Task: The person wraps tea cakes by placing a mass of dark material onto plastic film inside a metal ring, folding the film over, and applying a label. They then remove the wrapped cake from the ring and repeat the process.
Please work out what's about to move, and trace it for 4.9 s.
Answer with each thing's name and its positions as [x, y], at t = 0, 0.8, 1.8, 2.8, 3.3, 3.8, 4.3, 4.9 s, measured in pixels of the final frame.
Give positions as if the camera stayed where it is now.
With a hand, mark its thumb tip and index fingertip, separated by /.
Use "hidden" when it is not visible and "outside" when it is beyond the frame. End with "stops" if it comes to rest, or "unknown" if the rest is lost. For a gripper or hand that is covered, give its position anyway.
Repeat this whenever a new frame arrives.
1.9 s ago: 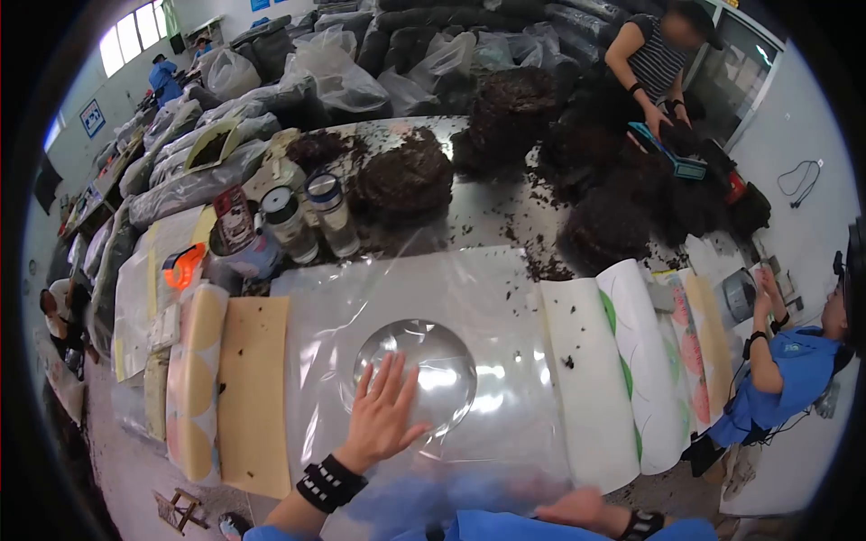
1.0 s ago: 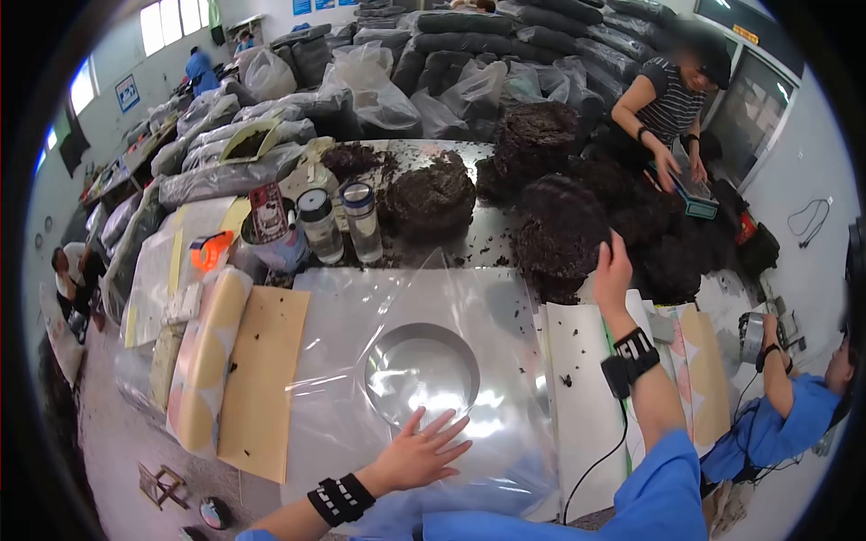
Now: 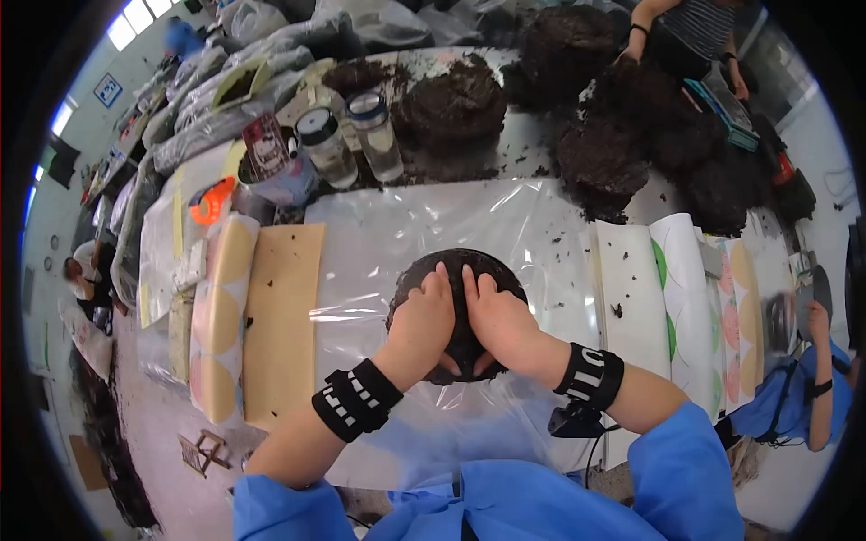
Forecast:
rough dark tea clump: [601, 160] [601, 160] [595, 146] [453, 289] [457, 294] [460, 302] [471, 306] [466, 313]
left hand: [443, 368]/[433, 271] [458, 354]/[492, 291] [493, 269]/[495, 247] [436, 297]/[394, 243] [412, 274]/[401, 244] [381, 310]/[364, 268] [438, 321]/[402, 265] [430, 311]/[418, 260]
right hand: [480, 325]/[471, 266] [516, 465]/[508, 452] [609, 168]/[615, 164] [488, 276]/[506, 247] [507, 276]/[521, 252] [528, 269]/[540, 223] [502, 286]/[517, 235] [474, 334]/[487, 259]

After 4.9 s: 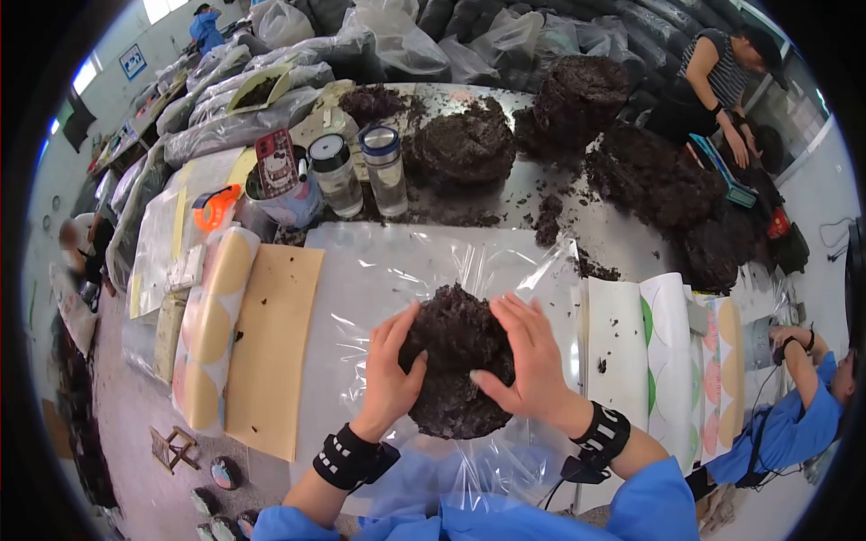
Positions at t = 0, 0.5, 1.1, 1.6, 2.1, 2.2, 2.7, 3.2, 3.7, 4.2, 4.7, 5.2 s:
clear plastic film sheet: [453, 372] [453, 372] [453, 372] [453, 372] [445, 388] [447, 392] [450, 362] [470, 361] [453, 340] [450, 336] [461, 352] [459, 365]
left hand: [421, 355]/[415, 305] [423, 349]/[430, 309] [437, 255]/[437, 231] [586, 292]/[589, 229] [418, 502]/[413, 494] [408, 514]/[414, 513] [446, 436]/[435, 362] [456, 398]/[449, 381] [448, 414]/[414, 351] [422, 410]/[364, 338] [480, 400]/[467, 361] [478, 383]/[470, 361]
right hand: [462, 382]/[482, 313] [429, 410]/[433, 339] unknown

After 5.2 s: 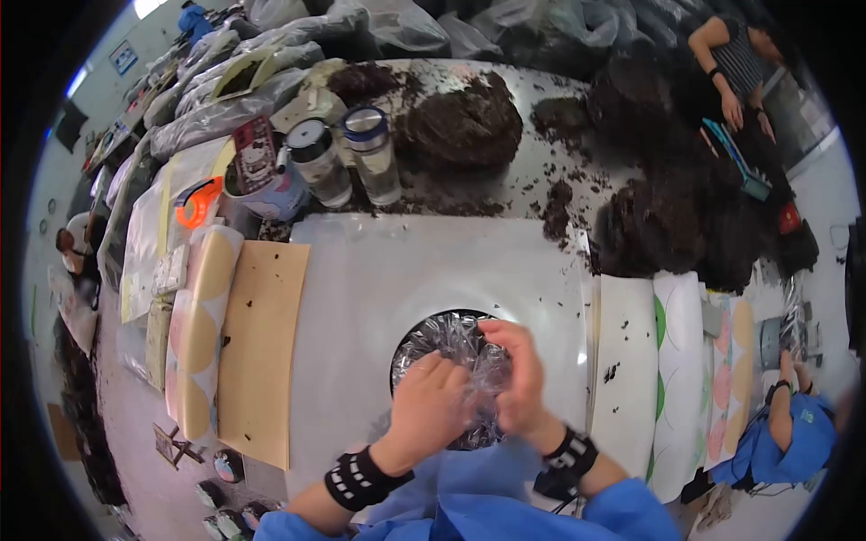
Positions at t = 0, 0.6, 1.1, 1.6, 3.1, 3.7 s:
round green label: hidden hidden [691, 456] [687, 458] [449, 381] hidden
left hand: [478, 401]/[469, 377] [503, 421]/[479, 347] [496, 415]/[484, 354] [502, 417]/[488, 354] [417, 390]/[387, 341] [343, 453]/[356, 395]
right hand: [462, 402]/[461, 368] [485, 391]/[479, 376] [649, 409]/[652, 412] [663, 468]/[672, 463] [420, 414]/[422, 353] [541, 367]/[498, 353]

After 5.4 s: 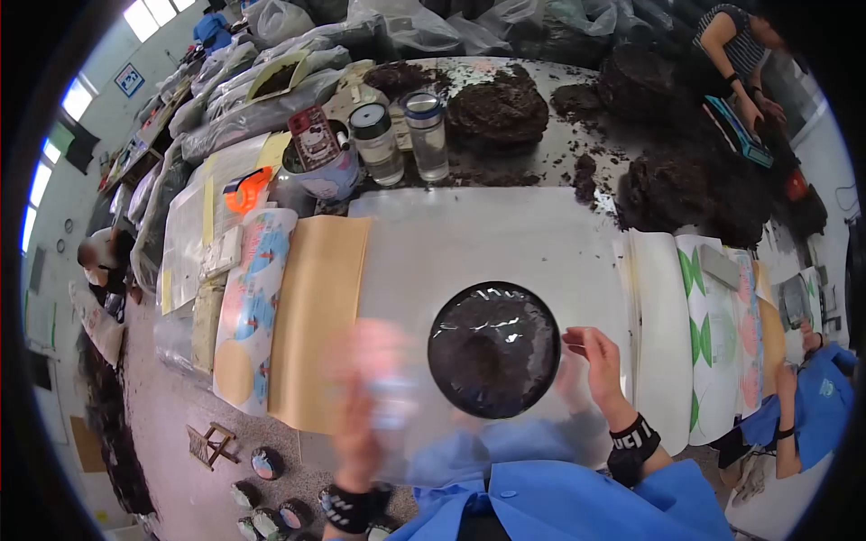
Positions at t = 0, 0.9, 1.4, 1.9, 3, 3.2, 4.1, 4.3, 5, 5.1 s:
metal ring mold: [494, 349] [500, 352] [540, 395] [484, 400] [497, 323] [505, 314] stops
clear plastic film sheet: [494, 349] [502, 349] [454, 376] hidden hidden hidden hidden hidden hidden hidden
smooth dark tea disc: [494, 349] [505, 348] [451, 381] hidden hidden hidden hidden hidden hidden hidden
round pink and blue label: [377, 375] [497, 341] [443, 397] hidden hidden hidden hidden hidden hidden hidden
clear plastic film sheet: hidden hidden hidden hidden [481, 342] [492, 323] [501, 289] [500, 294] [495, 324] [495, 324]
smooth dark tea disc: hidden hidden hidden hidden [669, 188] [669, 188] [669, 188] [669, 188] [636, 167] [644, 173]
left hand: [379, 411]/[373, 388] [440, 350]/[435, 331] [533, 455]/[526, 413] [421, 431]/[417, 421] [429, 468]/[430, 462] [451, 439]/[451, 418] [527, 332]/[516, 286] [531, 334]/[514, 293] [519, 337]/[512, 299] [517, 336]/[510, 300]
right hand: [587, 331]/[568, 332] [468, 376]/[466, 323] [487, 403]/[470, 362] [528, 429]/[529, 398] [518, 415]/[527, 379] [542, 431]/[542, 407] [628, 164]/[622, 151] [706, 174]/[710, 169] [660, 178]/[678, 177] [678, 186]/[684, 187]

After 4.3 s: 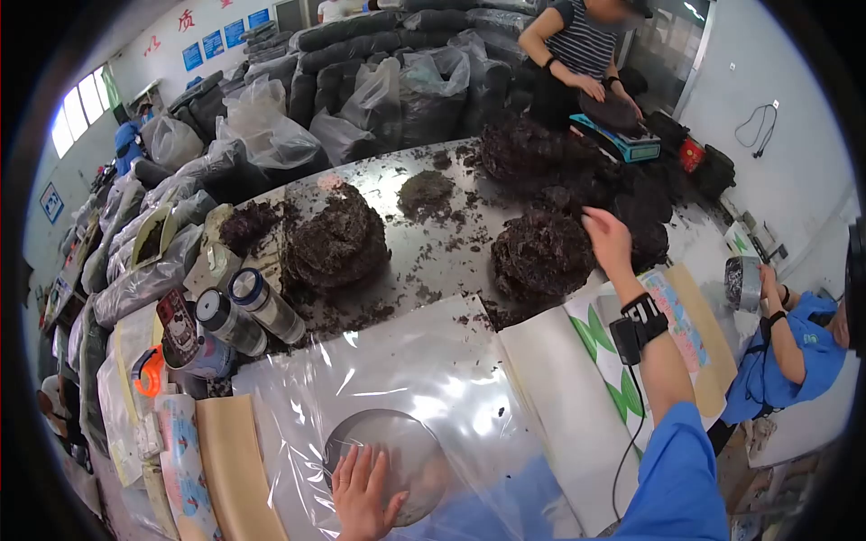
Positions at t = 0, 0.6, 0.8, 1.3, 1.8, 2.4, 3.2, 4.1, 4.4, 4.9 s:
clear plastic film sheet: [392, 433] [399, 459] stops
smooth dark tea disc: [541, 253] [497, 249] [505, 257] [381, 462] [379, 476] [393, 462] [387, 469] [387, 469] hidden hidden
rough dark tea clump: hidden hidden hidden [491, 266] [491, 266] [491, 266] [491, 266] [537, 271] [386, 460] [370, 475]
left hand: [407, 493]/[380, 457] [402, 491]/[382, 460] [400, 490]/[382, 461] [370, 512]/[331, 465] [367, 513]/[327, 465] [379, 495]/[361, 434] [390, 445]/[383, 404] [394, 435]/[374, 394] [258, 481]/[295, 432] [332, 489]/[304, 453]
right hand: [578, 227]/[582, 217] [527, 251]/[550, 237] [546, 256]/[558, 248] [420, 436]/[424, 404] [437, 455]/[429, 386] [416, 451]/[394, 418] [526, 272]/[538, 260] [590, 251]/[571, 247] [456, 436]/[439, 413] [413, 441]/[405, 403]

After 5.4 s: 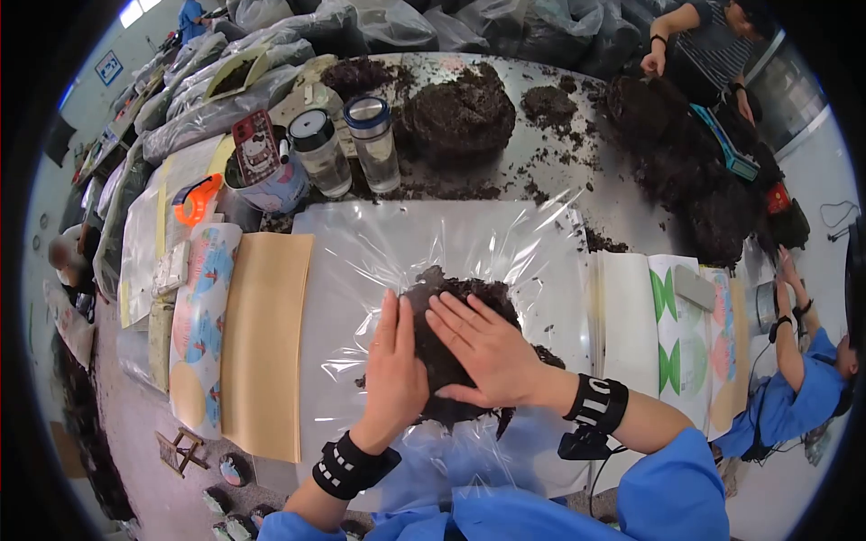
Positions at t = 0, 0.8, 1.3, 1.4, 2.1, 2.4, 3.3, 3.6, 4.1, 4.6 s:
clear plastic film sheet: [447, 352] [447, 352] [443, 383] [437, 367] [478, 355] [480, 359] [452, 329] [460, 327] [462, 343] [456, 362]
left hand: [414, 356]/[403, 300] [305, 421]/[270, 378] outside [403, 533]/[417, 523] [463, 437]/[431, 375] [466, 432]/[433, 378] [426, 377]/[365, 313] [474, 367]/[456, 341] [476, 370]/[456, 330] [463, 363]/[437, 314]
right hand: [442, 388]/[431, 315] [431, 387]/[426, 320] [431, 390]/[426, 318] [430, 391]/[428, 316] [558, 404]/[562, 388] [566, 409]/[560, 384] [448, 380]/[448, 353] [528, 381]/[565, 338] [512, 348]/[490, 315] [472, 413]/[457, 344]

